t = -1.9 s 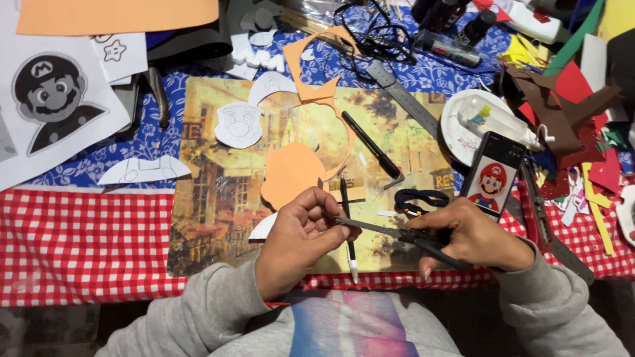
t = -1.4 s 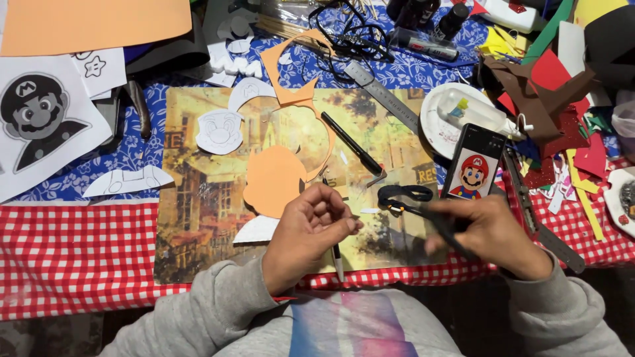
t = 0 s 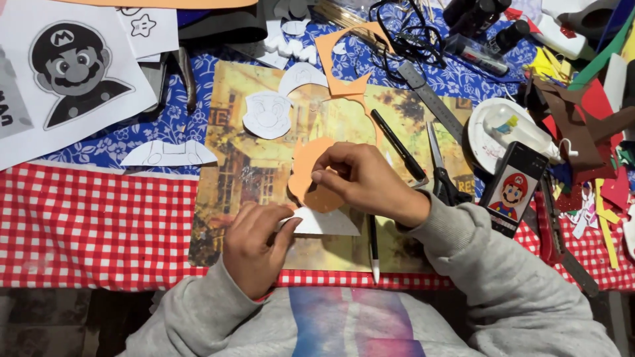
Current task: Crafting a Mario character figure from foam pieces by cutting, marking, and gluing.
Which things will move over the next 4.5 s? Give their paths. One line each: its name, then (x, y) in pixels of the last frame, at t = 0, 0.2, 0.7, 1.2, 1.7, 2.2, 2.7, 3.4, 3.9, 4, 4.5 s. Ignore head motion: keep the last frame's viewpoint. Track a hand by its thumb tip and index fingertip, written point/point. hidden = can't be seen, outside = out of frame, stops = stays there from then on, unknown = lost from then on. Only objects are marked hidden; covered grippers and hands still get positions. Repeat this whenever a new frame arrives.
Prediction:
small brown foam sideburn: (314, 185) (303, 188) (303, 191) (302, 188) stops
left hand: (297, 220)/(291, 212) (298, 225)/(295, 211) (300, 229)/(298, 196) (300, 229)/(304, 193) (301, 231)/(298, 186) (300, 230)/(300, 190) (299, 230)/(298, 189) (298, 227)/(297, 187) (297, 223)/(294, 188) (287, 220)/(284, 197) (294, 215)/(283, 214)
right hand: (317, 176)/(319, 176) (305, 179)/(308, 181) (305, 180)/(306, 179) (305, 176)/(306, 174) (309, 187)/(311, 180) (306, 187)/(307, 181) (303, 188)/(305, 181) (373, 187)/(373, 181) (382, 180)/(381, 172) (416, 179)/(418, 170) (418, 223)/(417, 214)

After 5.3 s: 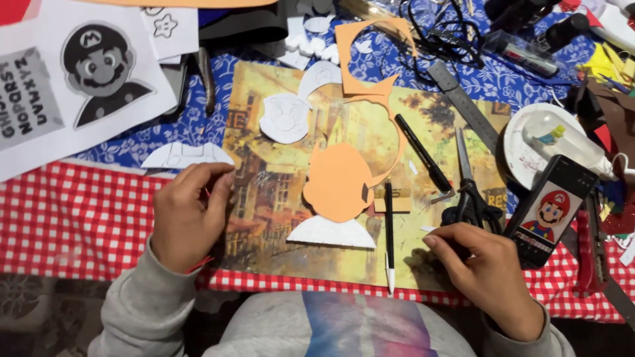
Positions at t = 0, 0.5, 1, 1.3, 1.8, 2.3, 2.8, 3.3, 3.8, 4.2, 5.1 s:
clear glue bottle with blue label: (559, 139) (559, 139) (559, 139) (577, 129) hidden outside hidden outside outside outside outside
small brown foam sideburn: hidden hidden hidden (312, 210) (373, 215) (389, 233) (390, 243) stops
left hand: (229, 176)/(229, 169) (251, 178)/(251, 172) (285, 200)/(285, 191) (305, 216)/(302, 211) (369, 227)/(369, 220) (385, 236)/(387, 228) (384, 246)/(385, 238) stops
right hand: (430, 240)/(433, 236) (478, 237)/(481, 230) outside (565, 145)/(571, 110) outside (562, 213)/(516, 180) (544, 258)/(554, 194) (499, 331)/(583, 266) (506, 307)/(573, 238) (501, 329)/(587, 273) (496, 307)/(568, 253)

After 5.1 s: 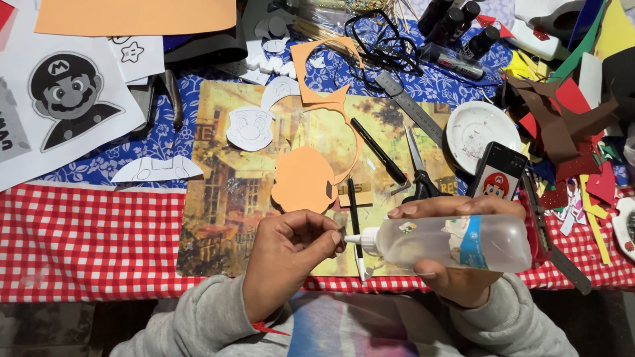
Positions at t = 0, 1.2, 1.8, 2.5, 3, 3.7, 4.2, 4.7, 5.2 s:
clear glue bottle with blue label: (446, 242) (447, 256) (449, 256) (438, 255) (467, 231) (529, 97) (497, 114) (521, 84) (475, 124)
left hand: (335, 237)/(338, 234) (330, 232)/(338, 230) (333, 235)/(339, 233) (333, 234)/(338, 234) (332, 232)/(336, 235) (322, 231)/(330, 233) (323, 230)/(330, 231) (324, 231)/(331, 233) (327, 235)/(333, 233)
right hand: (422, 263)/(469, 210) (426, 277)/(472, 223) (420, 278)/(468, 222) (411, 272)/(459, 223) (454, 247)/(477, 191) (523, 116)/(535, 68) (497, 126)/(509, 86) (520, 103)/(534, 68) (473, 107)/(498, 139)

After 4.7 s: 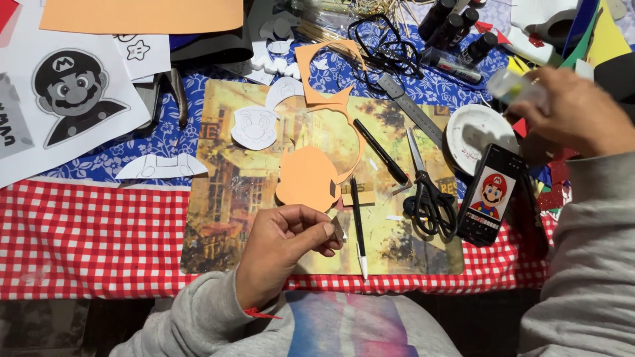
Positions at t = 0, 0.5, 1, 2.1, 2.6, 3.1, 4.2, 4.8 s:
clear glue bottle with blue label: (516, 91) (472, 129) (464, 131) stops
small brown foam sideburn: (337, 228) (339, 232) (339, 231) (323, 220) (293, 197) (291, 201) stops
left hand: (326, 227)/(333, 229) (329, 231)/(334, 229) (330, 231)/(332, 230) (325, 243)/(323, 229) (289, 252)/(293, 231) (295, 243)/(289, 224) (296, 246)/(290, 209) (296, 247)/(290, 207)
right hand: (514, 110)/(528, 78) (470, 113)/(492, 144) (438, 124)/(457, 111) (331, 216)/(344, 226) (300, 189)/(295, 188) (293, 197)/(289, 193) (290, 199)/(283, 192) (298, 154)/(301, 149)

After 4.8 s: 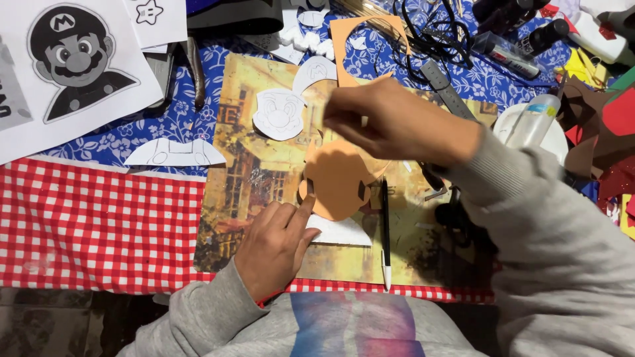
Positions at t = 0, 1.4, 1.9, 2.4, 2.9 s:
left hand: (316, 235)/(312, 192) (318, 234)/(315, 189) (314, 234)/(303, 192) (316, 234)/(299, 196) (315, 235)/(295, 201)
right hand: (330, 137)/(334, 131) (339, 270)/(340, 261) (345, 222)/(333, 206) (328, 190)/(299, 185) (311, 191)/(292, 192)

